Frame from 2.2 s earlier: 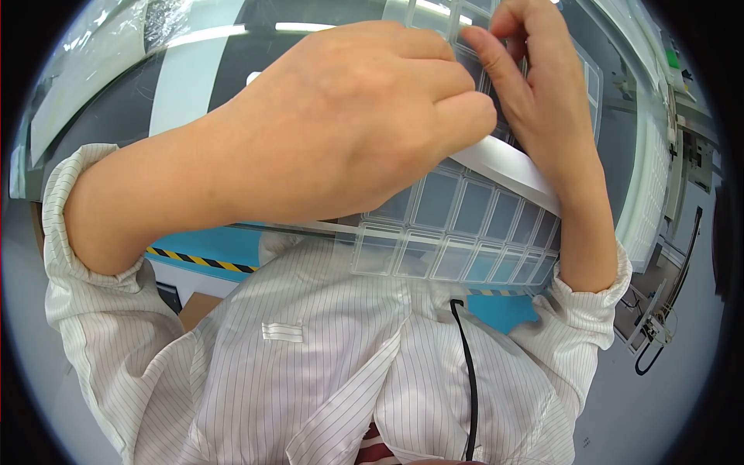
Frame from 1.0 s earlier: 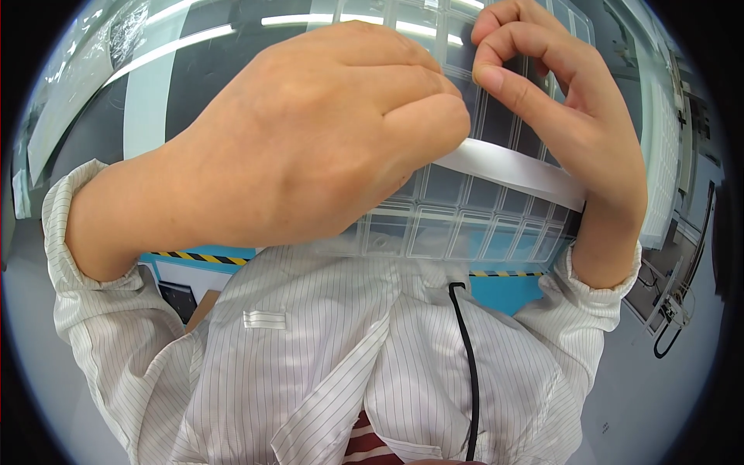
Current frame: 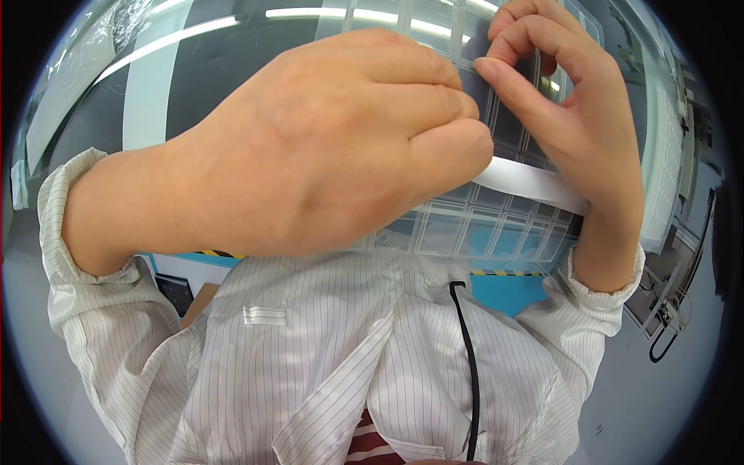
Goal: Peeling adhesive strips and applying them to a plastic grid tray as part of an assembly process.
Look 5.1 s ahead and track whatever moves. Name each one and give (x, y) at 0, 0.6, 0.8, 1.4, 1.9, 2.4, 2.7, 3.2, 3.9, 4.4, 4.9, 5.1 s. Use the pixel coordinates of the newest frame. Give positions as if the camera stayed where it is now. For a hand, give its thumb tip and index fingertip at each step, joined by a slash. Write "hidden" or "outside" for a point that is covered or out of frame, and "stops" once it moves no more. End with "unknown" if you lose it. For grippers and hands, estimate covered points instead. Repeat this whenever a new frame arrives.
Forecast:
long white adhesive backing strip: (500, 174) (491, 175) (468, 156) (427, 96) (467, 146) (478, 156) (491, 163) (502, 166) (493, 161) (511, 174) (503, 172) (502, 173)
left hand: (398, 159)/(421, 139) (386, 154)/(412, 140) (403, 138)/(394, 124) (378, 86)/(378, 76) (372, 127)/(386, 112) (380, 138)/(400, 115) (387, 140)/(407, 119) (386, 139)/(406, 122) (375, 135)/(395, 121) (388, 143)/(404, 129) (418, 133)/(436, 117) (407, 129)/(430, 116)
right hand: (487, 71)/(507, 71) (473, 71)/(492, 56) (483, 58)/(491, 39) (493, 102)/(493, 89) (469, 55)/(473, 54) (452, 47)/(463, 51) (459, 59)/(473, 59) (461, 54)/(476, 56) (451, 53)/(468, 50) (465, 50)/(476, 54) (457, 44)/(474, 51) (461, 44)/(474, 49)

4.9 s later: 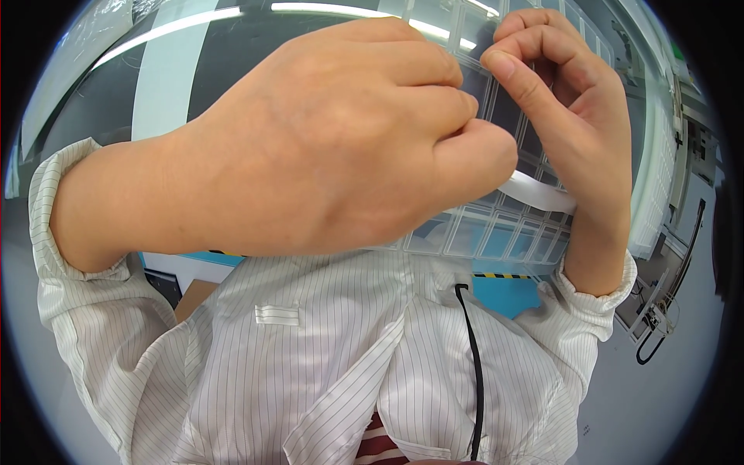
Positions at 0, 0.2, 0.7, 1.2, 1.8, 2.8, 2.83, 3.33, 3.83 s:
right hand: (484, 60)/(499, 68) (483, 59)/(495, 65) (482, 81)/(499, 73) (481, 69)/(500, 72) (479, 62)/(493, 56) (542, 65)/(537, 57) (523, 48)/(519, 43) (452, 50)/(453, 45) (453, 54)/(457, 44)

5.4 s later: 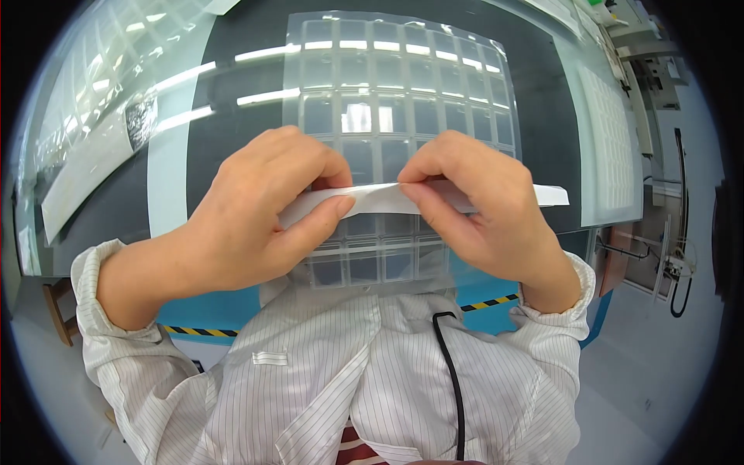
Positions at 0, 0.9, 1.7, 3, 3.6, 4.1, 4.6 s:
long white adhesive backing strip: (384, 199) (502, 179) (494, 177) (496, 177) (475, 229) (465, 215) (477, 216)
left hand: (335, 201)/(335, 184) (469, 168)/(484, 159) (467, 163)/(478, 157) (474, 162)/(467, 157) (438, 212)/(448, 210) (437, 198)/(446, 197) (444, 200)/(455, 197)
right hand: (421, 184)/(415, 174) (503, 107)/(506, 111) (529, 137)/(524, 128) (523, 116)/(515, 113) (515, 163)/(510, 163) (478, 140)/(484, 141) (481, 146)/(494, 143)

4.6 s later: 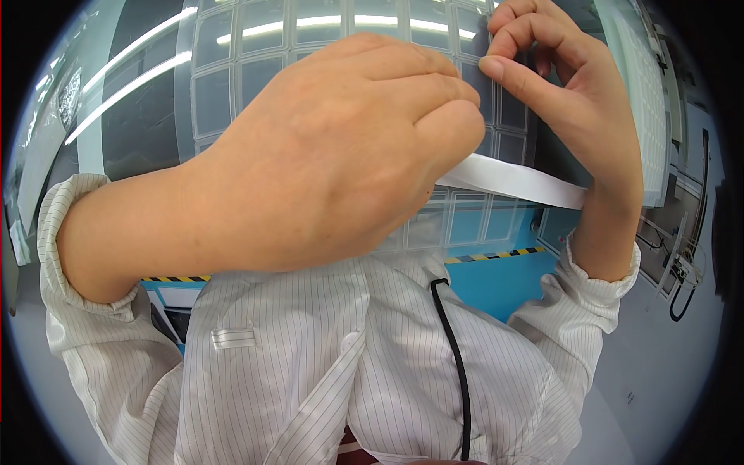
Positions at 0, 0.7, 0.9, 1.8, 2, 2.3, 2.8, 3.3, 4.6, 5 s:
long white adhesive backing strip: (471, 172) (474, 180) (473, 178) (480, 178) (481, 179) (472, 170) (428, 144) (442, 175) (430, 165) (436, 163)
left hand: (421, 144)/(436, 140) (416, 149)/(431, 142) (415, 149)/(431, 142) (442, 166)/(441, 156) (441, 166)/(447, 156) (428, 158)/(437, 147) (370, 156)/(383, 145) (354, 159)/(373, 147) (350, 144)/(366, 134) (359, 143)/(376, 133)
right hand: (484, 70)/(505, 68) (488, 62)/(492, 66) (483, 61)/(495, 62) (497, 61)/(504, 67) (495, 57)/(502, 65) (483, 53)/(500, 53) (466, 136)/(467, 120) (467, 54)/(468, 56) (431, 45)/(443, 51) (433, 49)/(442, 52)

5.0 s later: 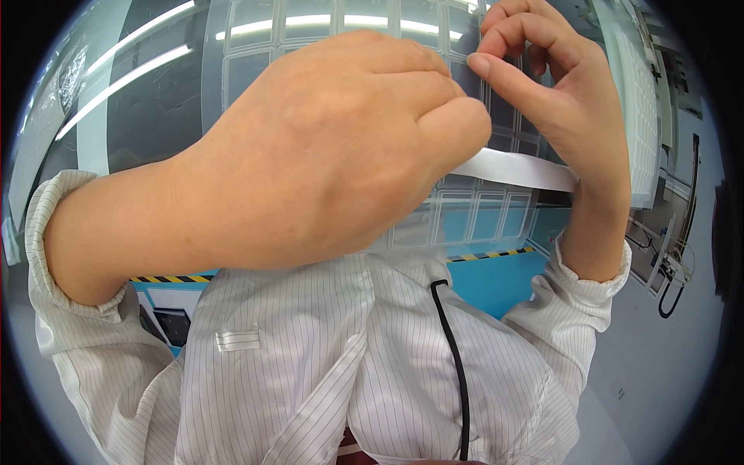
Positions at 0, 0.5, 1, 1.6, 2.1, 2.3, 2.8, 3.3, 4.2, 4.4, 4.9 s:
long white adhesive backing strip: (484, 164) (477, 166) (475, 170) (457, 125) (483, 165) (485, 164) (486, 161) (486, 162) (484, 170) (476, 155) (431, 41)
left hand: (408, 139)/(432, 132) (391, 144)/(422, 133) (403, 149)/(408, 141) (419, 115)/(407, 104) (392, 147)/(413, 131) (380, 149)/(406, 132) (381, 148)/(405, 133) (380, 154)/(404, 136) (376, 160)/(399, 142) (389, 139)/(410, 125) (401, 25)/(405, 11)
right hand: (475, 57)/(481, 61) (474, 55)/(478, 56) (462, 56)/(482, 49) (473, 116)/(472, 97) (476, 46)/(477, 44) (464, 48)/(469, 48) (461, 46)/(467, 50) (460, 54)/(471, 48) (448, 47)/(455, 43) (452, 22)/(464, 8) (444, 35)/(443, 9)

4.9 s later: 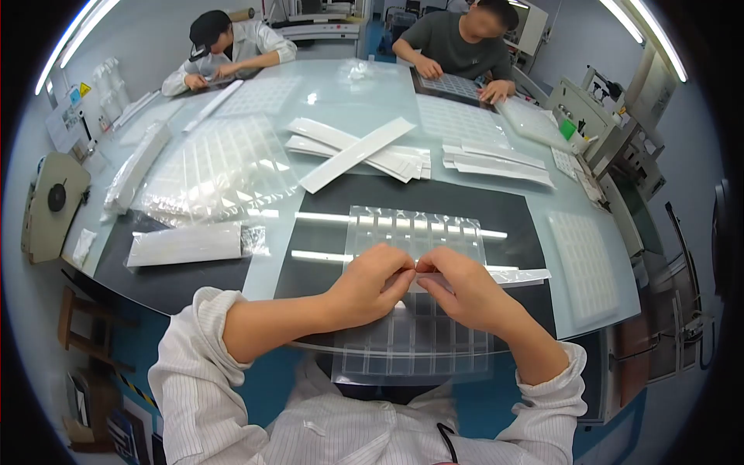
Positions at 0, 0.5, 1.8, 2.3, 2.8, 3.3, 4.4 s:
long white adhesive backing strip: (421, 282) (411, 255) (416, 258) (415, 234) (423, 232) (426, 226) (415, 240)
left hand: (409, 277)/(411, 270) (395, 257)/(390, 256) (401, 255)/(397, 249) (402, 226)/(397, 221) (405, 224)/(404, 219) (408, 220)/(410, 215) (396, 234)/(392, 224)
right hand: (425, 279)/(424, 267) (424, 257)/(425, 246) (432, 255)/(434, 249) (429, 229)/(429, 224) (432, 226)/(434, 221) (435, 221)/(439, 215) (426, 237)/(426, 231)

